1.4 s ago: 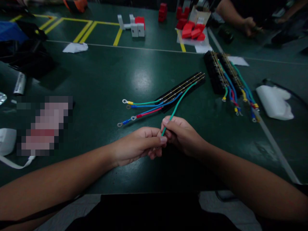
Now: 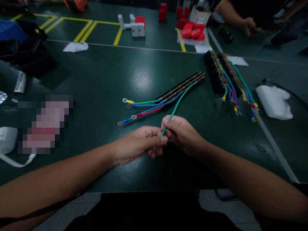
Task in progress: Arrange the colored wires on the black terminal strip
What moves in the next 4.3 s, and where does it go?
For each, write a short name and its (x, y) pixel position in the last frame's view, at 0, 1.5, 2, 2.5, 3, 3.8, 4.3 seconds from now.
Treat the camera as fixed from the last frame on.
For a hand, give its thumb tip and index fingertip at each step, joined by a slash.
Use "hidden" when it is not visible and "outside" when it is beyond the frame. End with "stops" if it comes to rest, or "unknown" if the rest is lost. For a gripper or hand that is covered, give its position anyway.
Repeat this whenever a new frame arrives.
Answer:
left hand: (170, 140)/(167, 144) (170, 133)/(164, 139) (169, 134)/(163, 141) (168, 136)/(162, 142) (166, 136)/(161, 143) (169, 137)/(165, 143) (166, 137)/(167, 141)
right hand: (162, 119)/(164, 130) (162, 119)/(164, 130) (163, 117)/(163, 130) (163, 117)/(165, 131) (163, 118)/(166, 131) (165, 115)/(168, 130) (166, 115)/(167, 130)

